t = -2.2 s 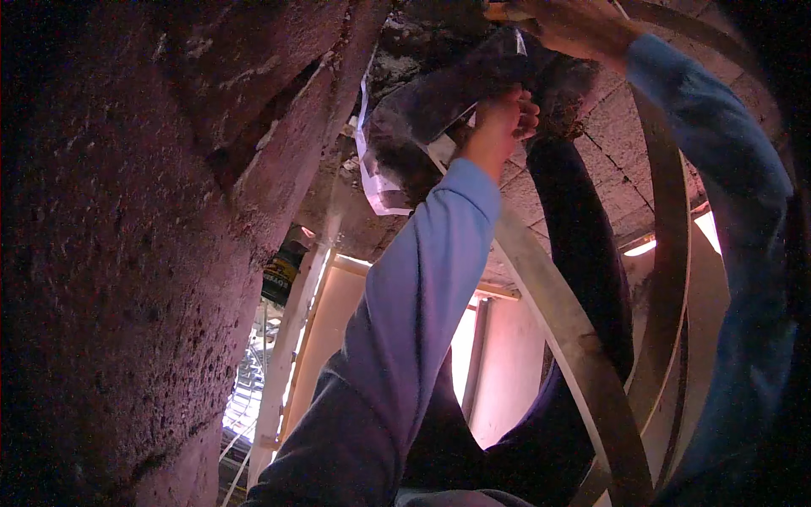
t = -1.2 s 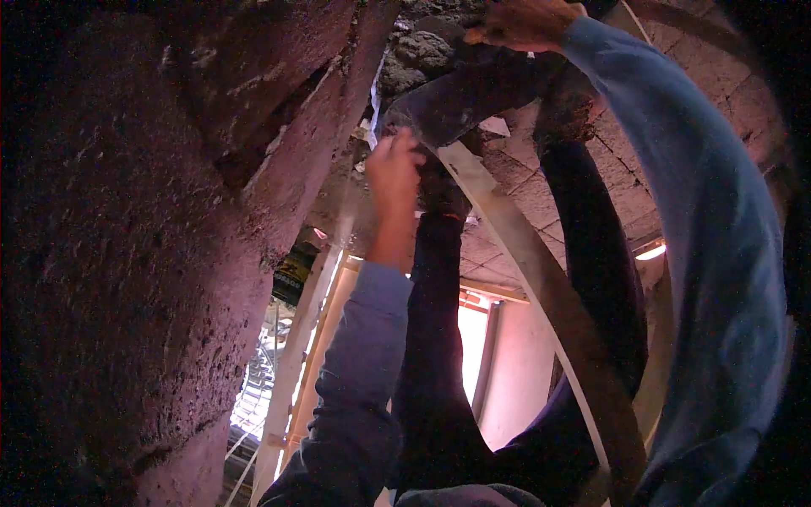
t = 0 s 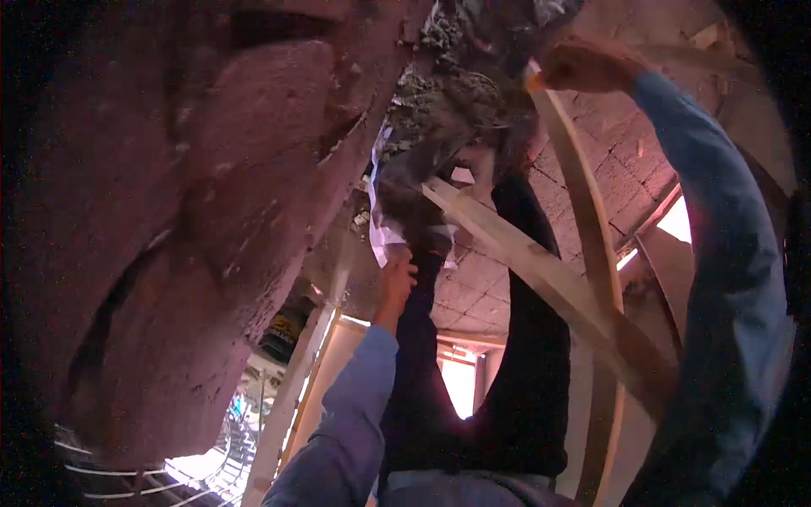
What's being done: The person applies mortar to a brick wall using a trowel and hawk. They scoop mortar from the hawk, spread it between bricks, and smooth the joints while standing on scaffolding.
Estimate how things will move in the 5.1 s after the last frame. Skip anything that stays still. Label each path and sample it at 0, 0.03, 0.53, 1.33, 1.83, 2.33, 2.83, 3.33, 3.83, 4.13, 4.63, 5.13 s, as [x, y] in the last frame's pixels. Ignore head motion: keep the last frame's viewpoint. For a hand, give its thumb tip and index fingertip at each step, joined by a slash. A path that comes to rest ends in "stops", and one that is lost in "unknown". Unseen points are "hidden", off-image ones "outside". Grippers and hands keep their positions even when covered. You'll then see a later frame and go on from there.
trowel with wooden handle: [522, 85] [533, 84] [605, 39] [477, 205] [424, 334] [370, 346] [277, 298] [186, 175] [199, 207] [297, 290] [385, 192] [375, 179]
left hand: [404, 250]/[408, 255] [404, 254]/[408, 257] [386, 257]/[391, 259] [408, 327]/[426, 301] [443, 359]/[453, 345] [384, 363]/[390, 355] [289, 311]/[301, 312] [204, 188]/[207, 184] [217, 217]/[224, 216] [306, 312]/[308, 308] [389, 227]/[379, 217] [378, 208]/[370, 201]
right hand: [534, 83]/[539, 66] [546, 83]/[551, 68] [640, 69]/[645, 80] [467, 269]/[466, 257] [445, 377]/[452, 350] [387, 378]/[393, 358] [346, 339]/[350, 320] [404, 345]/[415, 329] [410, 337]/[417, 319] [410, 337]/[417, 320] [487, 227]/[483, 221] [441, 150]/[443, 156]

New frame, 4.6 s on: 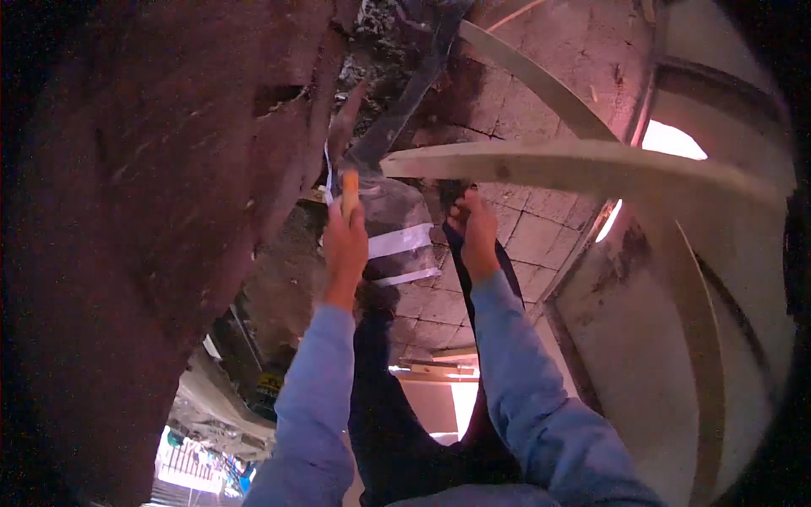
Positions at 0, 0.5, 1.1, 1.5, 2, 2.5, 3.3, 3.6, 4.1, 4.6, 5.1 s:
trowel with wooden handle: [350, 170] [338, 171] [342, 130] [358, 132] [370, 58] [373, 63] [363, 92] [354, 96] [351, 111] [354, 112] [366, 98]
left hand: [360, 207]/[348, 202] [346, 200]/[337, 197] [351, 162]/[340, 155] [366, 164]/[355, 162] [383, 93]/[364, 77] [380, 95]/[365, 76] [369, 124]/[355, 109] [361, 127]/[348, 113] [352, 140]/[343, 131] [353, 139]/[347, 134] [365, 122]/[361, 117]
right hand: [469, 195]/[462, 192] [403, 126]/[407, 136] [408, 135]/[414, 143] [415, 115]/[424, 122] [418, 119]/[429, 120] [420, 120]/[426, 131] [421, 118]/[426, 129] [420, 118]/[425, 128] [419, 113]/[422, 123] [454, 73]/[433, 75] [439, 71]/[419, 73]

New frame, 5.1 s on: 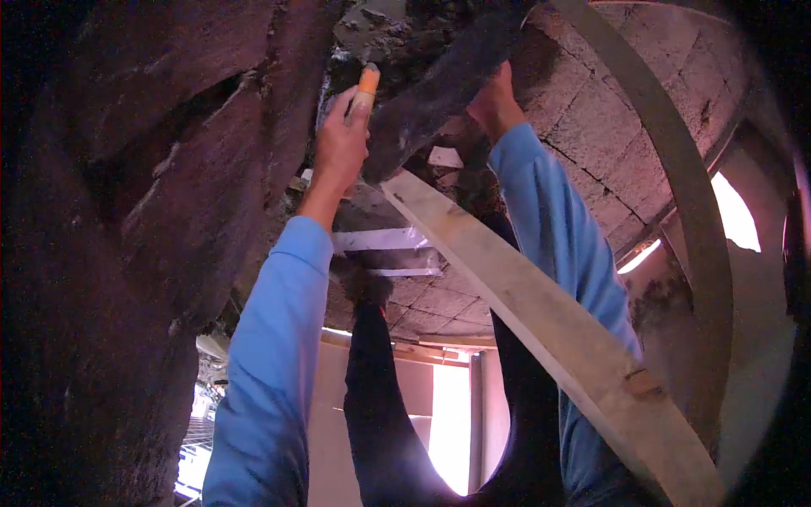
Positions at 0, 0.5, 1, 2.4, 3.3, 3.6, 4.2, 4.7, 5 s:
trowel with wooden handle: [371, 67] [408, 58] [391, 63] [286, 314] [96, 214] [125, 230] [186, 260] [342, 355] [367, 36]
left hand: [365, 106]/[362, 93] [393, 84]/[397, 78] [372, 102]/[381, 90] [274, 341]/[278, 321] [112, 240]/[126, 240] [93, 200]/[105, 198] [205, 292]/[208, 289] [342, 414]/[333, 386] [354, 194]/[328, 118]
right hand: [489, 43]/[458, 38] [498, 43]/[469, 36] [501, 42]/[473, 43] [470, 224]/[473, 209] [388, 311]/[391, 288] [383, 318]/[388, 297] [377, 338]/[375, 315] [422, 289]/[413, 270] [448, 274]/[433, 264]

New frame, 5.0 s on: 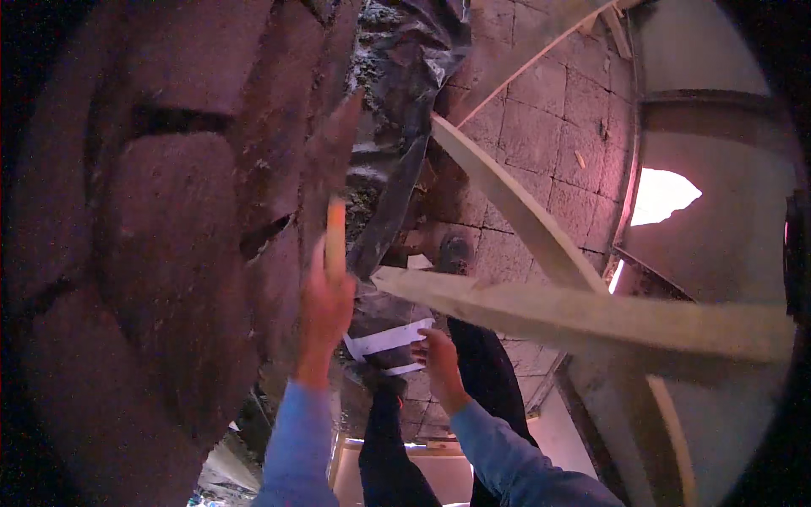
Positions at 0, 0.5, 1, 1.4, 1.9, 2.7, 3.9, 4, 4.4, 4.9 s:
trowel with wooden handle: [337, 196] [363, 29] [363, 29] [367, 36] [395, 31] [400, 33] [375, 29] [379, 31] [402, 38] [370, 54]
left hand: [345, 270]/[328, 237] [373, 64]/[358, 44] [375, 57]/[358, 45] [376, 65]/[357, 51] [401, 59]/[394, 55] [392, 47]/[387, 65] [381, 44]/[383, 61] [391, 49]/[390, 64] [403, 66]/[397, 81] [376, 73]/[375, 88]
right hand: [426, 334]/[416, 332] [409, 315]/[418, 304] [399, 328]/[404, 311] [402, 332]/[408, 313] [405, 328]/[411, 309] [412, 326]/[423, 300] [399, 347]/[415, 312] [402, 344]/[420, 312] [410, 332]/[418, 311] [414, 314]/[412, 305]

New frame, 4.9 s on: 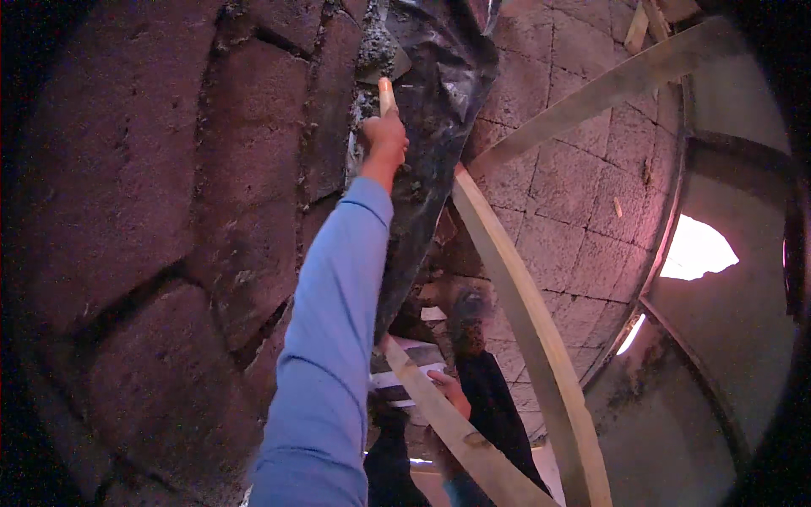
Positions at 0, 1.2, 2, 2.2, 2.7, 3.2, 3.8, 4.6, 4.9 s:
trowel with wooden handle: [384, 77] [373, 152] [365, 241] [355, 304] [346, 471] [312, 462] [156, 341] [204, 323] [275, 373]
left hand: [391, 102]/[391, 119] [381, 193]/[382, 210] [376, 309]/[367, 307] [361, 370]/[353, 363] [351, 505]/[350, 498] [328, 488]/[334, 488] [196, 360]/[191, 358] [222, 330]/[227, 331] [300, 400]/[311, 397]
right hand: [422, 389]/[422, 374] [431, 389]/[426, 373] [444, 388]/[435, 376] [443, 395]/[437, 384] [454, 466]/[450, 450] [450, 472]/[451, 457] [460, 495]/[473, 481] [436, 503]/[446, 489] [436, 501]/[443, 486]

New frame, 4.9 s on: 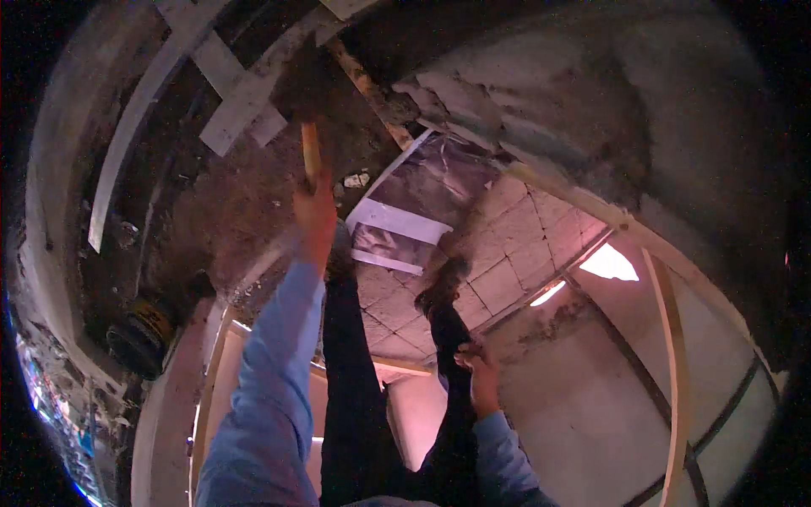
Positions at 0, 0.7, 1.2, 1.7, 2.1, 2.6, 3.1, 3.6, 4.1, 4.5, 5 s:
trowel with wooden handle: [308, 120] [389, 174] [394, 149] [393, 160] [403, 157] [406, 165] [398, 170] [356, 192] outside outside [271, 145]
left hand: [322, 172]/[319, 181] [403, 205]/[408, 220] [413, 177]/[414, 190] [420, 186]/[408, 195] [431, 187]/[426, 194] [424, 199]/[420, 211] [412, 207]/[406, 219] [359, 242]/[355, 249] [284, 29]/[263, 29] [304, 3]/[290, 1] [276, 196]/[277, 191]
right hand: [468, 356]/[471, 338] [506, 366]/[507, 350] [508, 365]/[510, 347] [506, 366]/[507, 348] [505, 366]/[507, 347] [499, 367]/[501, 349] [493, 368]/[494, 349] [484, 362]/[486, 355] [452, 367]/[457, 354] [443, 370]/[450, 357] [453, 366]/[465, 350]

